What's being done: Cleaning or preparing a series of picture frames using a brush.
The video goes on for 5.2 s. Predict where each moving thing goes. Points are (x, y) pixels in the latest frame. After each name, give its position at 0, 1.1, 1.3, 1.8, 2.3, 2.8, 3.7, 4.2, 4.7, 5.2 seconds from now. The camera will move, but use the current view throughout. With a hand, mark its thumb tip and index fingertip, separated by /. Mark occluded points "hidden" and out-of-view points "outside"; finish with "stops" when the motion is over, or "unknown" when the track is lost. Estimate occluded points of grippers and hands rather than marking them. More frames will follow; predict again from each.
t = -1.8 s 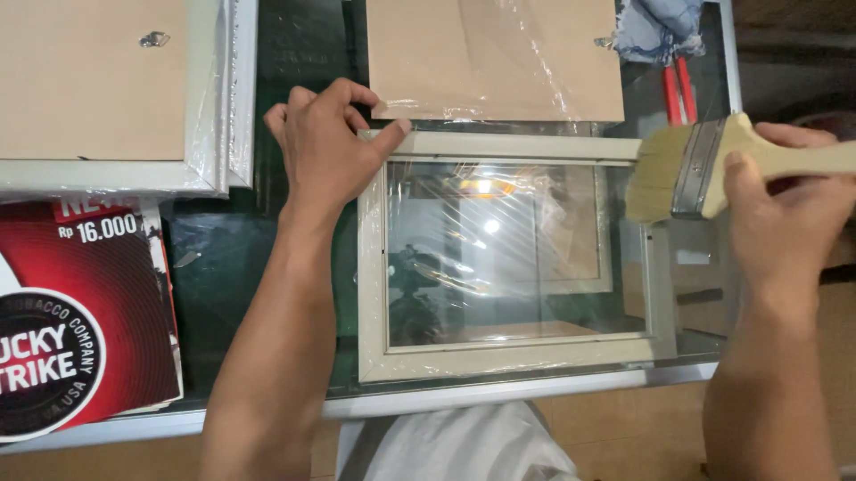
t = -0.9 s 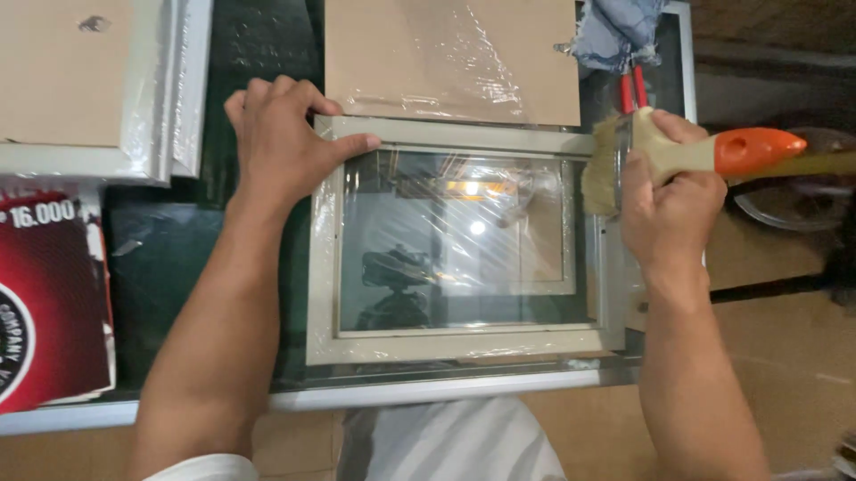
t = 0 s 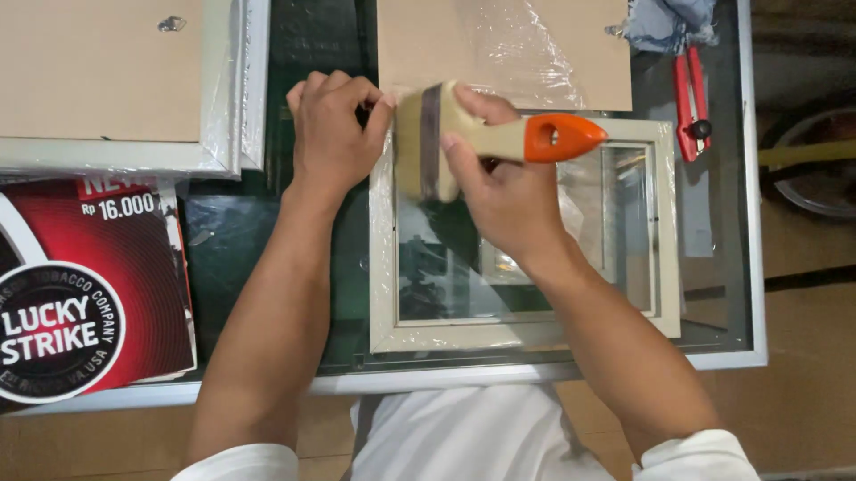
wide paintbrush with orange-tipped handle: (484, 140) (677, 241) (737, 224) (724, 203) (561, 144) (725, 126) (657, 310) (582, 282) (525, 271) (463, 266)
left hand: (387, 101)/(378, 113) (400, 103)/(383, 114) (401, 100)/(382, 114) (402, 100)/(382, 112) (404, 105)/(378, 110) (408, 106)/(381, 111) (407, 103)/(381, 112) (401, 102)/(377, 116) (399, 100)/(376, 116) (373, 92)/(372, 90)
right hand: (456, 155)/(462, 104) (654, 240)/(659, 204) (700, 221)/(721, 183) (697, 197)/(699, 167) (543, 155)/(539, 116) (719, 154)/(732, 115) (665, 320)/(635, 298) (585, 295)/(561, 268) (527, 299)/(500, 260) (472, 287)/(432, 251)

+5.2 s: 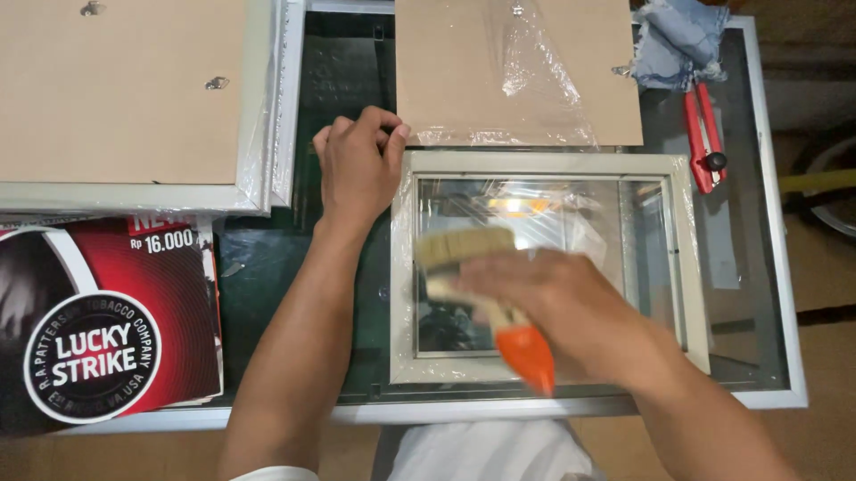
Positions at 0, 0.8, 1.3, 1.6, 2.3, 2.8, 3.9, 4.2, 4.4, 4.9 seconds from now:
wide paintbrush with orange-tipped handle: (484, 301) (486, 300) (544, 304) (673, 165) (662, 260) (712, 243) (560, 264) (621, 186) (598, 189) (379, 197)
left hand: (399, 134)/(397, 132) (426, 146)/(413, 153) (430, 151)/(417, 156) (428, 156)/(419, 154) (431, 161)/(415, 164) (434, 158)/(418, 160) (586, 261)/(576, 252) (643, 192)/(641, 182) (614, 195)/(612, 184) (418, 192)/(416, 182)
right hand: (494, 321)/(454, 286) (482, 319)/(467, 299) (551, 316)/(531, 303) (656, 169)/(646, 143) (682, 266)/(654, 248) (739, 241)/(706, 224) (705, 186)/(697, 171) (699, 186)/(693, 164) (677, 193)/(674, 168) (666, 193)/(666, 165)

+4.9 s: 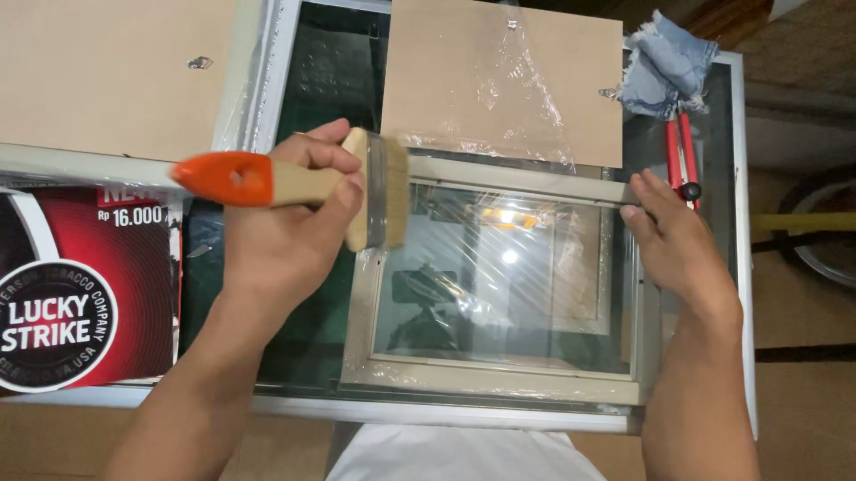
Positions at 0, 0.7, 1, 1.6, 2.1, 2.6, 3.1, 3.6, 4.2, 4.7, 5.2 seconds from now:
wide paintbrush with orange-tipped handle: (321, 187) (539, 240) (325, 218) (615, 269) (348, 260) (581, 328) (334, 303) (442, 215) (516, 240) (565, 306) (644, 332)
left hand: (362, 187)/(361, 176) (547, 253)/(557, 240) (356, 225)/(362, 215) (631, 280)/(636, 266) (371, 277)/(383, 259) (591, 345)/(599, 329) (354, 325)/(372, 303) (456, 231)/(461, 215) (527, 253)/(511, 248) (569, 322)/(568, 307) (653, 336)/(659, 325)
right hand: (632, 213)/(636, 185) (648, 194)/(635, 179) (647, 198)/(639, 174) (723, 180)/(649, 166) (666, 189)/(642, 175) (664, 187)/(643, 171) (636, 203)/(636, 171) (624, 213)/(632, 175) (617, 216)/(626, 180) (646, 200)/(637, 178) (778, 185)/(674, 152)

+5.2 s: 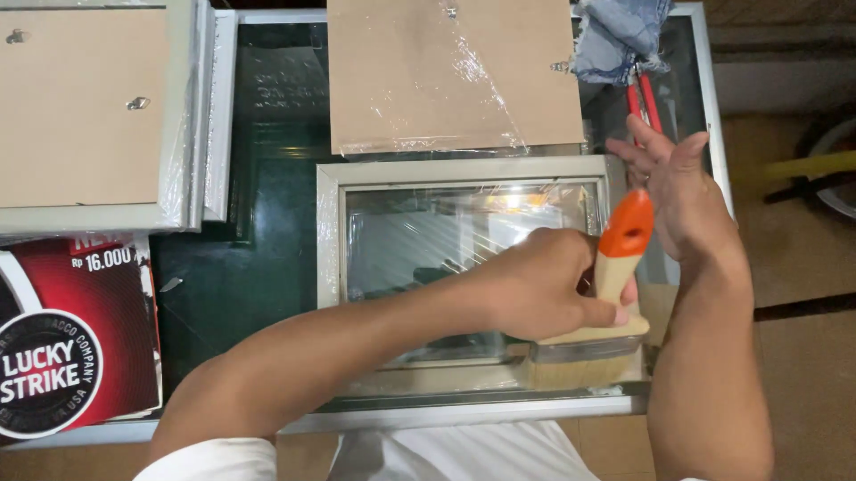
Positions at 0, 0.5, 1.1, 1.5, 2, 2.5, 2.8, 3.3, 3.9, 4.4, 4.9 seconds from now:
wide paintbrush with orange-tipped handle: (602, 305) (589, 201) (258, 217) (554, 250) (288, 249) (530, 314) (417, 317) (391, 322) (379, 216) (453, 362) (470, 416)
left hand: (609, 308)/(617, 296) (601, 194)/(602, 186) (292, 220)/(280, 217) (564, 253)/(558, 245) (311, 252)/(301, 251) (531, 323)/(523, 312) (432, 326)/(425, 320) (396, 349)/(386, 309) (340, 138)/(333, 148) (348, 133)/(333, 164) (344, 137)/(334, 167)
right hand: (710, 136)/(626, 116) (723, 139)/(630, 121) (685, 140)/(625, 128) (687, 137)/(626, 127) (655, 138)/(623, 128) (643, 140)/(621, 125) (627, 146)/(616, 126) (479, 351)/(455, 263) (384, 234)/(345, 205) (435, 374)/(399, 346) (461, 414)/(428, 389)

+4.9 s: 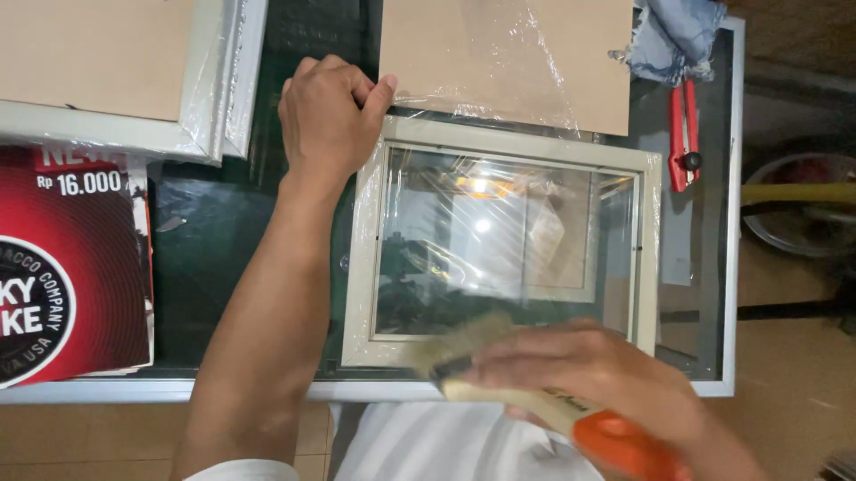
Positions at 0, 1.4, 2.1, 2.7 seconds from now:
wide paintbrush with orange-tipped handle: (522, 398) (766, 398) (697, 323) (478, 285)
right hand: (509, 395)/(478, 369) (762, 410)/(749, 365) (666, 318)/(670, 288) (454, 293)/(461, 244)

